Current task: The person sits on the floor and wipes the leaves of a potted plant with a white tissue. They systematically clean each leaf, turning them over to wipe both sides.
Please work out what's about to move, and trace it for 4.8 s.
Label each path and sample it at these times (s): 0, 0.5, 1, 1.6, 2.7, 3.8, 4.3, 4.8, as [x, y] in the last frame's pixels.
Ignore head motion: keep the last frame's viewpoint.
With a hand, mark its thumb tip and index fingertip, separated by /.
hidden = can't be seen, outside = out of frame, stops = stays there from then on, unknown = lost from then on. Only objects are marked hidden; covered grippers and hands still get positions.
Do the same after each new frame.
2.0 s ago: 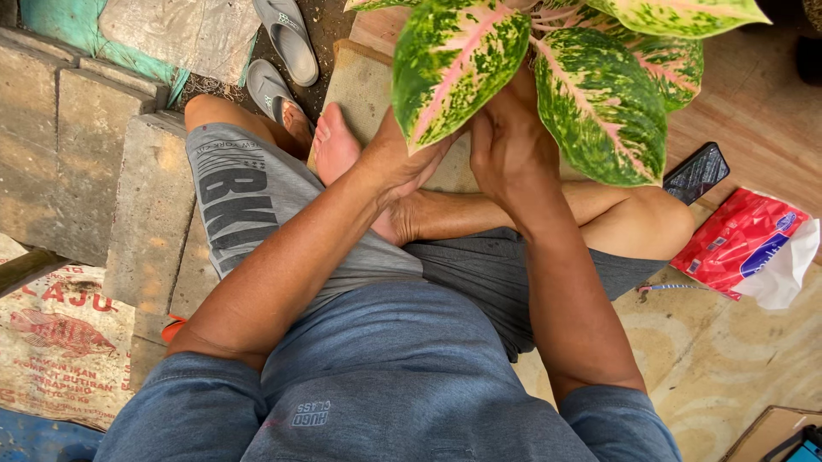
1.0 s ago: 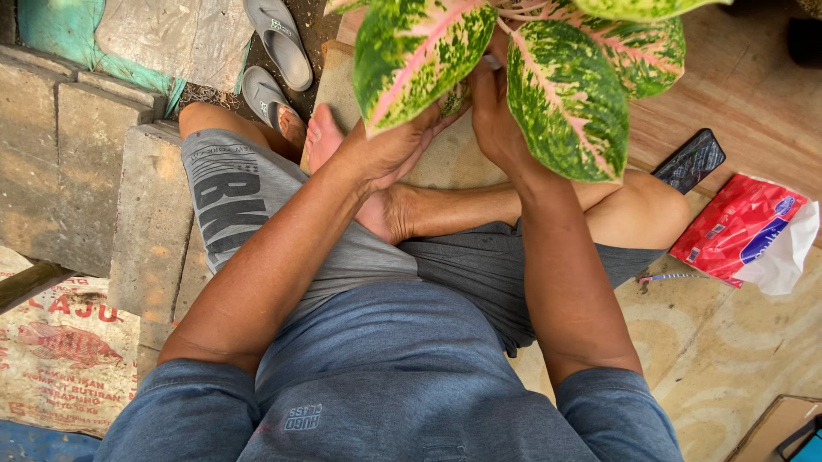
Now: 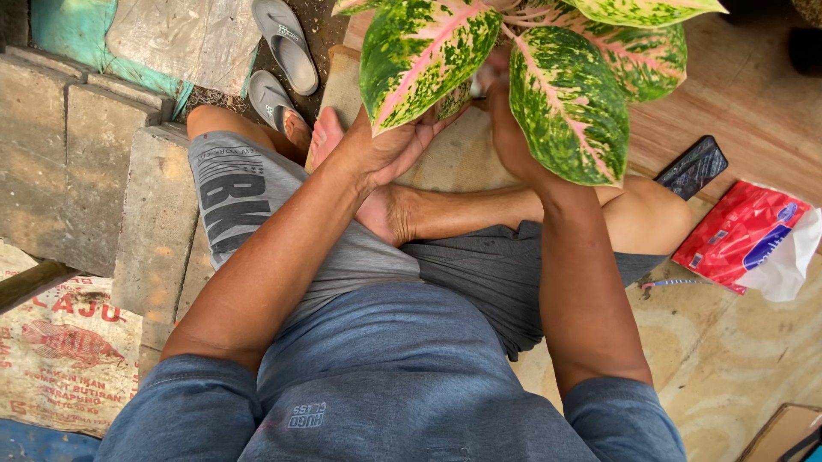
small wad of white tissue: [479, 85] [476, 58] [430, 145] hidden [447, 106] hidden hidden [424, 222]
left hand: [430, 87]/[443, 65] [425, 90]/[441, 53] [410, 69]/[445, 46] [407, 65]/[440, 45] [384, 53]/[431, 35] [381, 49]/[442, 30] [368, 28]/[451, 22] [391, 41]/[402, 33]
right hand: [494, 81]/[480, 69] [483, 70]/[483, 49] [436, 154]/[424, 136] [469, 87]/[482, 70] [454, 98]/[453, 99] [467, 110]/[464, 94] [470, 105]/[494, 99] [437, 226]/[417, 213]

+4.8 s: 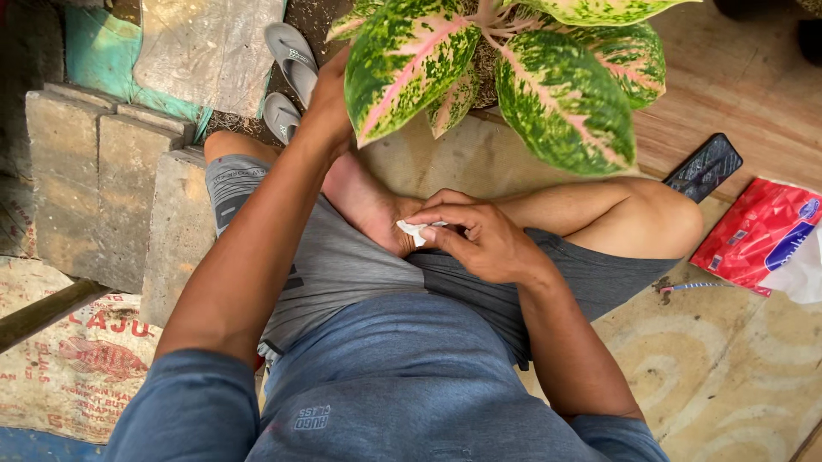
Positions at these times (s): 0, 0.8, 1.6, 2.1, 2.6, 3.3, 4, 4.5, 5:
potted plant with green and pink leaves: [495, 62] [525, 58] [534, 65] [542, 58] [532, 58] [550, 52] [540, 54] [530, 62] [535, 64]
small wad of white tissue: [415, 231] [436, 212] [446, 114] hidden hidden [469, 67] hidden hidden [412, 161]
left hand: [380, 61]/[392, 53] [454, 135]/[438, 96] [457, 136]/[469, 72] [457, 139]/[474, 69] [451, 135]/[473, 80] [440, 132]/[448, 75] [426, 125]/[442, 74] [429, 112]/[451, 69] [432, 98]/[446, 89]
right hand: [428, 235]/[408, 223] [452, 218]/[437, 201] [456, 138]/[454, 116] [497, 99]/[481, 84] [476, 107]/[476, 109] [489, 92]/[489, 70] [521, 103]/[520, 65] [488, 92]/[488, 65] [435, 177]/[417, 158]

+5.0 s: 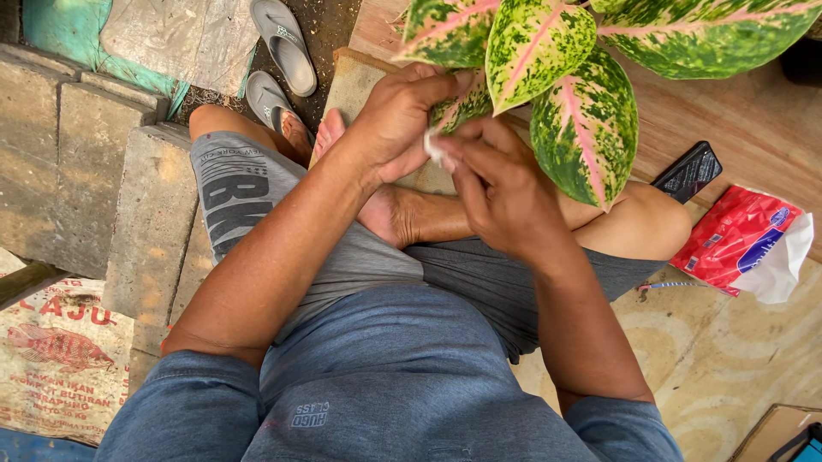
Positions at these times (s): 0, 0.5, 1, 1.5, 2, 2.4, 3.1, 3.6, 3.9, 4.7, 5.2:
small wad of white tissue: [434, 148] [431, 147] [427, 146] [517, 86] [511, 93] [507, 98] [418, 232] [415, 225] [446, 183] [457, 88] [486, 49]
left hand: [455, 85]/[469, 77] [437, 99]/[466, 61] [433, 67]/[474, 59] [463, 133]/[477, 83] [463, 129]/[471, 82] [461, 135]/[472, 71] outside/[378, 9] [430, 43]/[430, 24] [439, 91]/[437, 74] [412, 39]/[455, 31] [457, 84]/[461, 42]
right hand: [457, 166]/[440, 145] [505, 99]/[508, 74] [446, 160]/[432, 138] [541, 85]/[537, 56] [530, 102]/[525, 64] [533, 107]/[524, 95] [435, 237]/[414, 224] [429, 231]/[409, 215] [460, 190]/[446, 172] [475, 95]/[465, 76] [491, 62]/[485, 45]

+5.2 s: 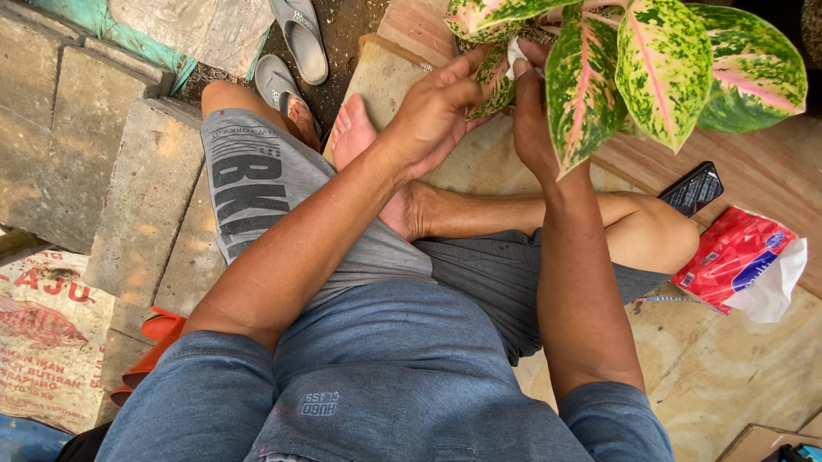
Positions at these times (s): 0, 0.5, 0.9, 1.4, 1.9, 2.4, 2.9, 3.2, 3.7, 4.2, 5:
potted plant with green and pink leaves: [610, 62] [614, 63] [616, 63] [618, 61] [610, 63] [610, 57] [615, 59] [618, 33] [627, 35] [599, 55] [610, 53]
small wad of white tissue: [516, 56] [481, 67] [507, 59] [515, 56] [487, 76] [520, 54] [532, 46] [542, 5] [538, 5] [505, 28] [533, 28]
left hand: [485, 88]/[488, 47] [487, 106]/[508, 63] [479, 107]/[492, 54] [477, 105]/[498, 51] [462, 72]/[489, 57] [445, 38]/[487, 40] outside outside [491, 44]/[520, 1] [482, 48]/[515, 20] outside
right hand: [520, 69]/[515, 52] [496, 75]/[486, 58] [514, 62]/[506, 45] [524, 62]/[520, 53] [493, 90]/[488, 74] [534, 69]/[534, 49] [538, 68]/[544, 49] [545, 18]/outside [534, 24]/[534, 3] [523, 22]/[510, 17] [541, 43]/[542, 20]

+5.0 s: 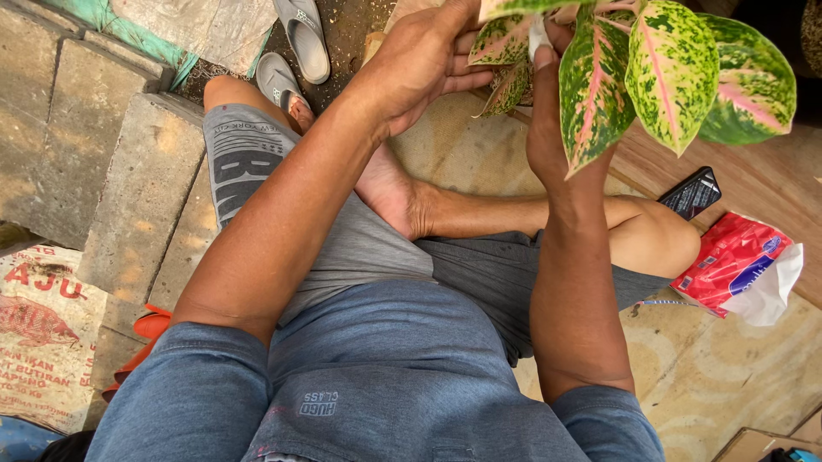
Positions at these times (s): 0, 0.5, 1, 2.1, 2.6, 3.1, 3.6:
potted plant with green and pink leaves: [616, 64] [617, 70] [610, 57] [596, 39] [596, 35] [598, 35] [614, 40]
small wad of white tissue: [538, 37] [456, 144] [448, 182] [506, 9] [492, 18] [477, 28] [470, 55]
left hand: outside/[492, 1] outside/[453, 6] [456, 3]/[450, 2] [467, 39]/[499, 2] [468, 41]/outside [459, 34]/[466, 29] [466, 21]/[469, 6]
right hand: [547, 52]/[548, 29] [465, 162]/[454, 141] [462, 193]/[451, 171] [520, 23]/[513, 25] [513, 27]/[524, 12] [489, 57]/[487, 39] [485, 72]/[475, 51]

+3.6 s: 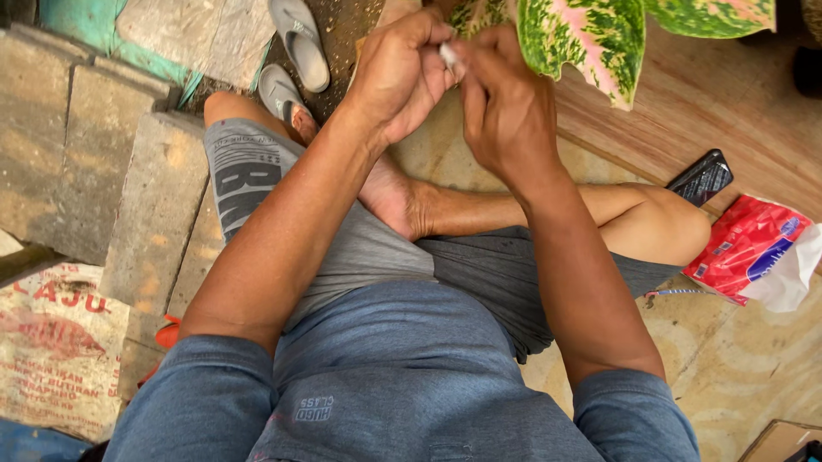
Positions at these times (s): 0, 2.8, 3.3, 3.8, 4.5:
potted plant with green and pink leaves: [584, 28] [569, 24] [465, 18] [575, 12] outside
small wad of white tissue: [450, 56] [472, 22] hidden hidden hidden
right hand: [465, 72]/[454, 52] [486, 42]/[480, 33] outside outside outside

